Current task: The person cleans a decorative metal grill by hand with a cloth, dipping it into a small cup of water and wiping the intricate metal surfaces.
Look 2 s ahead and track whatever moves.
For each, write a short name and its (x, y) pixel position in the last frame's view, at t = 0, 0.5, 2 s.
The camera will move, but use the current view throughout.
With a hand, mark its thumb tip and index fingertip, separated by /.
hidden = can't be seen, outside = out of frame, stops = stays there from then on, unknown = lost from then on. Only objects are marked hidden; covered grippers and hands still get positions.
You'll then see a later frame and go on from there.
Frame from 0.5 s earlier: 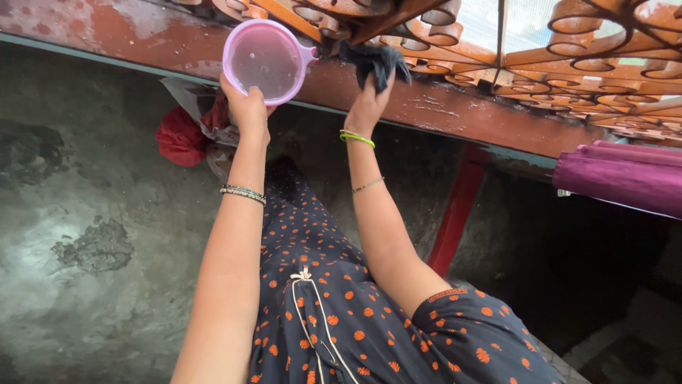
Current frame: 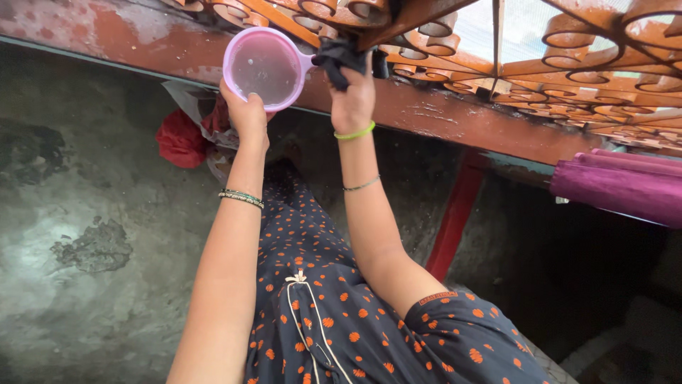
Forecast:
pink plastic cup: (264, 68) (254, 68) (322, 99)
dark cleaning cloth: (339, 60) (370, 67) (376, 75)
left hand: (257, 98)/(229, 70) (247, 100)/(220, 72) (305, 124)/(291, 88)
right hand: (345, 72)/(359, 49) (363, 93)/(365, 58) (385, 87)/(411, 47)

